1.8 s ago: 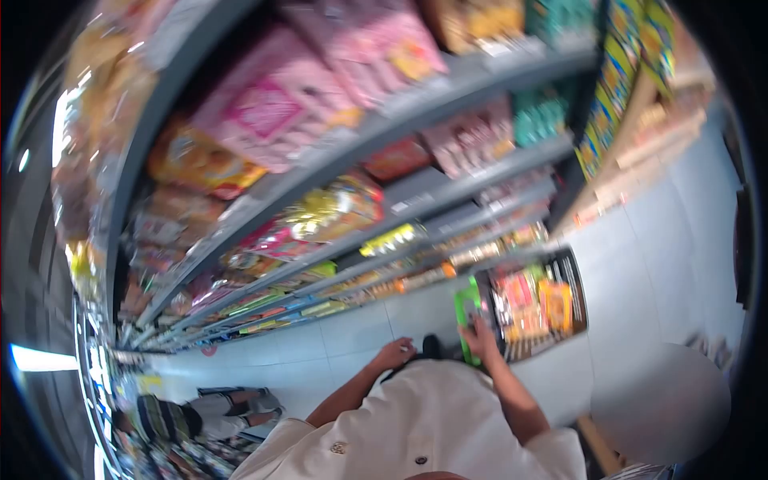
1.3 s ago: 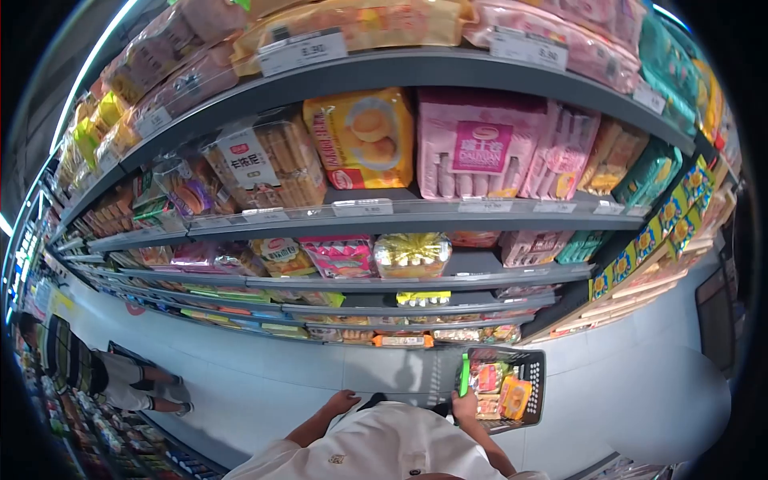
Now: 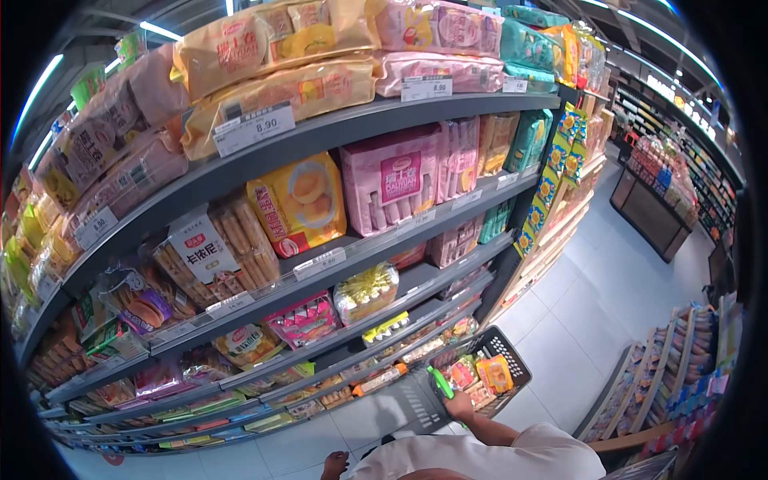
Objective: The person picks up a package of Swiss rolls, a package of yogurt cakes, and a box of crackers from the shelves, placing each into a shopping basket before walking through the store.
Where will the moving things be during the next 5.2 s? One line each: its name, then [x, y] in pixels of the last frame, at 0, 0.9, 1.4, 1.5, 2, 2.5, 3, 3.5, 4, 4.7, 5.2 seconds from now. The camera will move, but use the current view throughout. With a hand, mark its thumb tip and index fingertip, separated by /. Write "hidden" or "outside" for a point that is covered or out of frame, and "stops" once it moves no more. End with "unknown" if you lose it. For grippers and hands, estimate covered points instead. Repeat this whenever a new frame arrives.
black shopping basket with green handle: [482, 376] [503, 373] [504, 377] [506, 376] [505, 372] [489, 383] [476, 396] [445, 419] [408, 433] [392, 436] [383, 434]
left hand: [350, 449]/[348, 451] [396, 376]/[391, 367] [631, 372]/[645, 309] [654, 386]/[675, 335] [651, 375]/[677, 345] [447, 430]/[442, 419] outside outside outside outside outside
right hand: [447, 397]/[453, 397] [447, 392]/[452, 392] [444, 385]/[449, 384] [446, 385]/[451, 384] [445, 383]/[451, 383] [435, 384]/[441, 382] [432, 386]/[435, 387] [425, 411]/[429, 413] [394, 439]/[400, 440] [375, 441]/[383, 442] [370, 442]/[378, 442]

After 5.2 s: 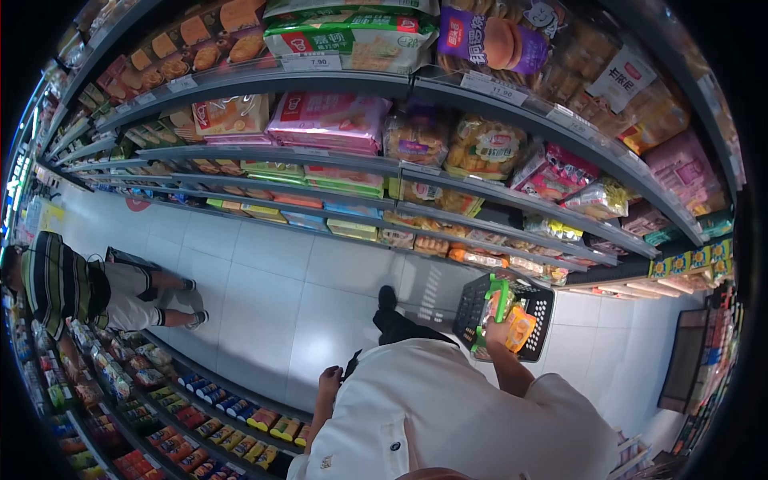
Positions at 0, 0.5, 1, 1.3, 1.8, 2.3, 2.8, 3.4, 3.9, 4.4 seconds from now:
black shopping basket with green handle: [509, 317] [511, 300] [506, 298] [496, 305] [468, 303] [434, 283] [438, 283] [436, 281] [437, 283] [430, 278]
left hand: [344, 367]/[341, 364] [327, 310]/[325, 309] [334, 276]/[330, 277] [314, 275]/[311, 275] [274, 274]/[274, 273] [278, 263]/[279, 263] [276, 251]/[277, 252] [277, 254]/[280, 258] stops
right hand: [493, 316]/[495, 321] [490, 306]/[491, 312] [489, 301]/[490, 307] [486, 297]/[496, 301] [458, 288]/[459, 296] [407, 277]/[416, 284] [403, 275]/[410, 283] [402, 273]/[415, 281] [405, 272]/[422, 282] [401, 271]/[409, 277]

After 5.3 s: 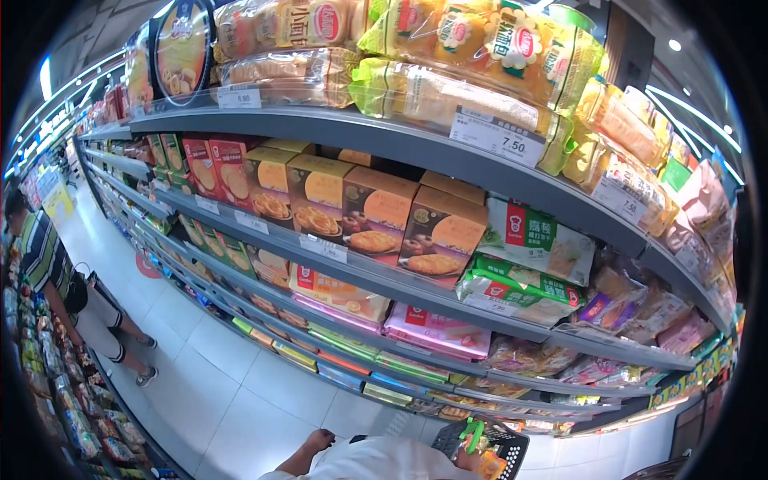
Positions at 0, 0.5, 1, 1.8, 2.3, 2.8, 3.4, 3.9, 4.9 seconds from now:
black shopping basket with green handle: [484, 451] [480, 451] [477, 452] [501, 468] [504, 473] [507, 475] [517, 474] [518, 476] [507, 476]
left hand: [338, 435]/[337, 437] [323, 433]/[323, 435] [311, 436]/[312, 438] [330, 465]/[330, 464] outside outside outside outside outside
right hand: [464, 450]/[469, 453] [466, 445]/[469, 450] [470, 447]/[473, 451] [487, 452]/[488, 456] [483, 455]/[485, 457] [485, 454]/[487, 456] [488, 456]/[492, 457] [489, 457]/[495, 458] [485, 457]/[488, 459]

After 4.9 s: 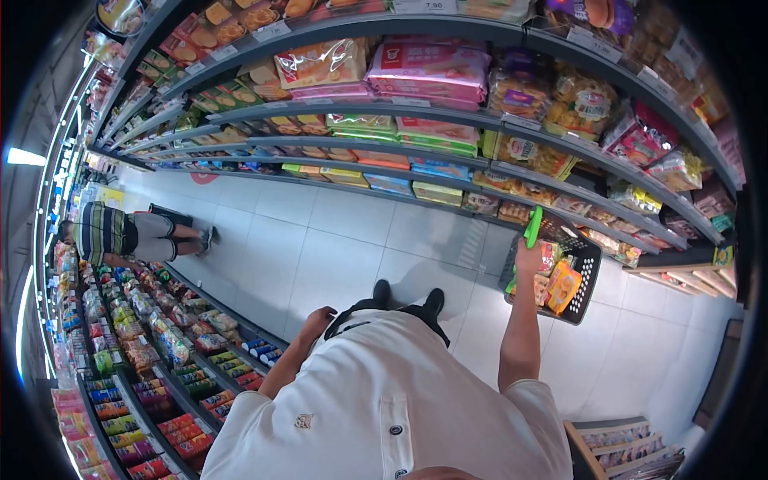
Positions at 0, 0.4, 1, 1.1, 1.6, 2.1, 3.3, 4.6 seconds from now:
black shopping basket with green handle: [553, 271] [534, 264] [500, 254] [499, 254] [504, 256] [508, 261] [489, 262] [478, 263]
left hand: [335, 317]/[337, 313] [333, 302]/[333, 297] [323, 291]/[325, 290] [323, 292]/[325, 291] [328, 299]/[329, 297] [330, 300]/[331, 298] [324, 295]/[325, 296] [317, 300]/[320, 301]
right hand: [524, 238]/[530, 243] [505, 244]/[511, 252] [455, 236]/[465, 242] [451, 233]/[462, 239] [449, 231]/[459, 237] [450, 233]/[460, 237] [448, 233]/[458, 238] [446, 234]/[449, 238]

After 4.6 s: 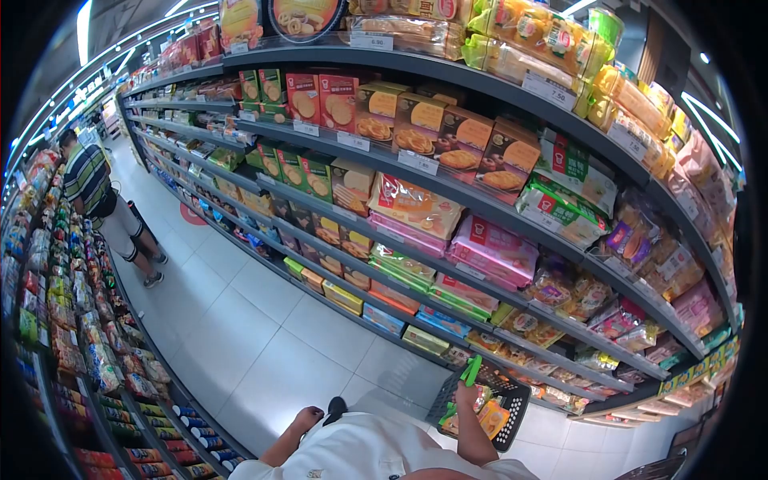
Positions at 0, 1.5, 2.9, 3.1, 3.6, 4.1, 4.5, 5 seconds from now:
black shopping basket with green handle: [484, 407] [487, 403] [484, 405] [485, 405] [478, 404] [465, 399] [458, 392] [457, 383]
left hand: [326, 413]/[325, 413] [329, 408]/[327, 407] [327, 411]/[325, 410] [327, 410]/[325, 409] [327, 401]/[326, 402] [320, 390]/[319, 391] [310, 381]/[309, 382] [293, 367]/[295, 369]
right hand: [462, 381]/[463, 384] [463, 380]/[463, 386] [463, 380]/[463, 386] [463, 381]/[463, 386] [458, 383]/[460, 386] [442, 382]/[444, 385] [429, 377]/[434, 381] [434, 370]/[438, 375]

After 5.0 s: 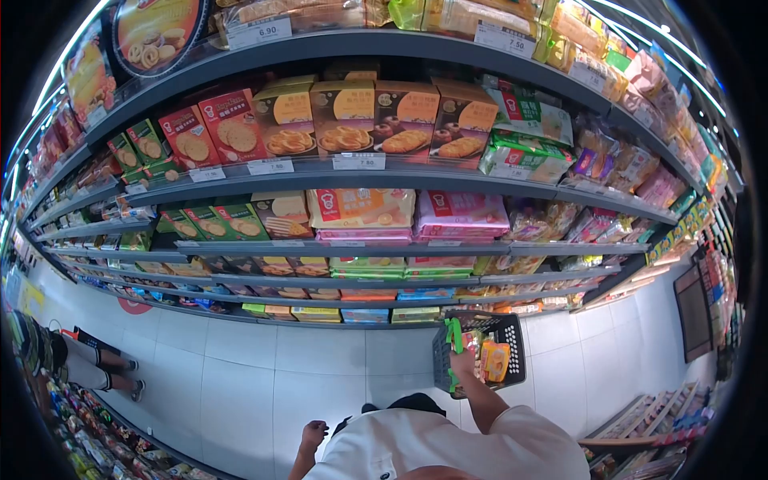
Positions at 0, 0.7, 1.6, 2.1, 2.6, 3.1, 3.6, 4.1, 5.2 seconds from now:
black shopping basket with green handle: [481, 350] [489, 344] [491, 337] [476, 342] [428, 349] [395, 349] [386, 349] [393, 353] [396, 356]
left hand: [327, 421]/[329, 421] [330, 408]/[329, 408] [330, 366]/[331, 368] [300, 367]/[301, 368] [276, 358]/[277, 361] [256, 360]/[259, 363] [254, 360]/[257, 363] [251, 361]/[255, 363] [247, 373]/[249, 373]
right hand: [454, 350]/[459, 352] [461, 347]/[466, 350] [461, 348]/[464, 351] [452, 349]/[457, 353] [405, 352]/[411, 359] [378, 356]/[379, 361] [370, 353]/[376, 359] [373, 351]/[380, 356] [366, 350]/[373, 354]

